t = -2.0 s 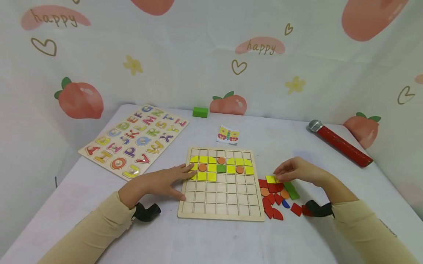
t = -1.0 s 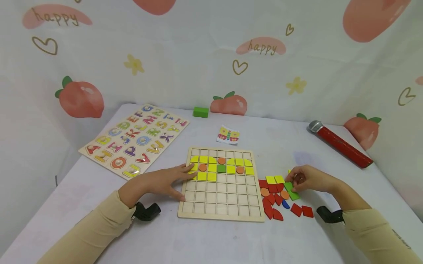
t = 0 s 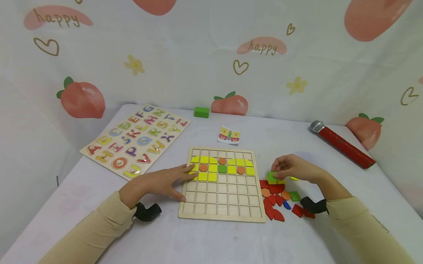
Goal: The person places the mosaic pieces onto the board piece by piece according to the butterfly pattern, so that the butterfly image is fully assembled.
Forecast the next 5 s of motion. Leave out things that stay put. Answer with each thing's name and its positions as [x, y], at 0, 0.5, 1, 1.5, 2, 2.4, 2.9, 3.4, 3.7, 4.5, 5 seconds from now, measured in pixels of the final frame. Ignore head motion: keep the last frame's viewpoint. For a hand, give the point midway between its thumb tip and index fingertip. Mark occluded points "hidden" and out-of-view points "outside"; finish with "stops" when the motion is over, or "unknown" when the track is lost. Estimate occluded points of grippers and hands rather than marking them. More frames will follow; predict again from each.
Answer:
green square tile: [272, 177] [235, 174] [225, 177] stops
yellow square tile: [271, 180] [271, 180] [271, 180] [271, 180] [271, 180] [271, 180] [271, 180] [271, 180] [272, 180] [239, 177] [232, 178]
right hand: [271, 175] [236, 172] [225, 175] [222, 177] [222, 180] [231, 179] [263, 177] [270, 182] [270, 182] [239, 175] [233, 177]

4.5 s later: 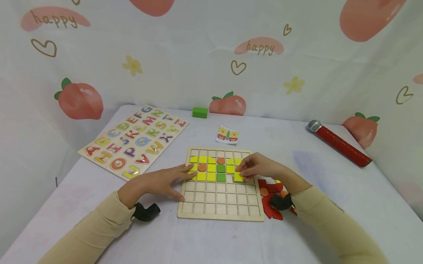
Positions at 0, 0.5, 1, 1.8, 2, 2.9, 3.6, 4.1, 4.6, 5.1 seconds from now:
yellow square tile: [278, 181] [278, 181] [278, 181] [278, 178] [278, 178] [252, 173] [241, 179] stops
right hand: [238, 174] [231, 176] [249, 174] [278, 180] [277, 180] [253, 171] [243, 175] [270, 169] [288, 174] [284, 176]

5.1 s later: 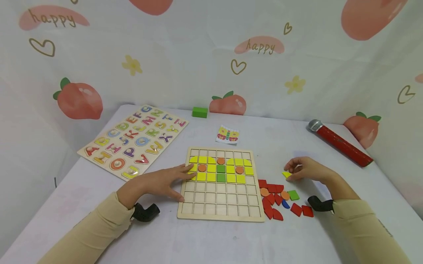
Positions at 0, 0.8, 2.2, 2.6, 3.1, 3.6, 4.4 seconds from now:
yellow quarter-circle tile: [287, 174] [277, 166] [250, 178] stops
right hand: [285, 176] [273, 168] [251, 178] [258, 181] [262, 184] [265, 186] [275, 190]

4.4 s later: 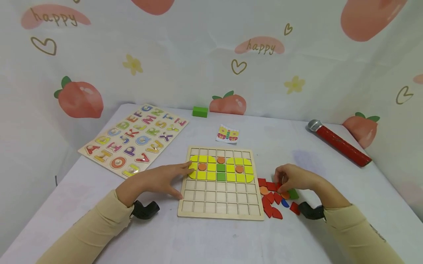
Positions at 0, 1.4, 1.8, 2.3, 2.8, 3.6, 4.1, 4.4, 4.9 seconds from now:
red quarter-circle tile: [279, 187] [191, 181] [194, 180] [191, 184] stops
right hand: [275, 189] [189, 182] [187, 182] [189, 181] [188, 185] [232, 184] [261, 183] [263, 185] [257, 177]

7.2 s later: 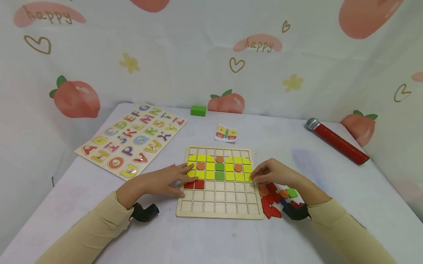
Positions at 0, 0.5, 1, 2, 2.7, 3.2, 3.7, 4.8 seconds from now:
red square tile: [271, 187] [271, 186] [271, 182] [216, 182] [210, 185] stops
right hand: [250, 180] [269, 187] [268, 185] [216, 181] [210, 183] [241, 185] [267, 194] [272, 199]

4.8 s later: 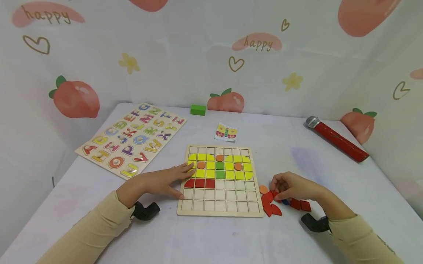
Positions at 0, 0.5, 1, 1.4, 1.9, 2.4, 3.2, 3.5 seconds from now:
green square tile: hidden [290, 189] [292, 189] [263, 179] [228, 181] [221, 184] stops
right hand: [272, 197] [284, 192] [290, 190] [262, 179] [227, 180] [222, 183] [247, 186] [262, 191]

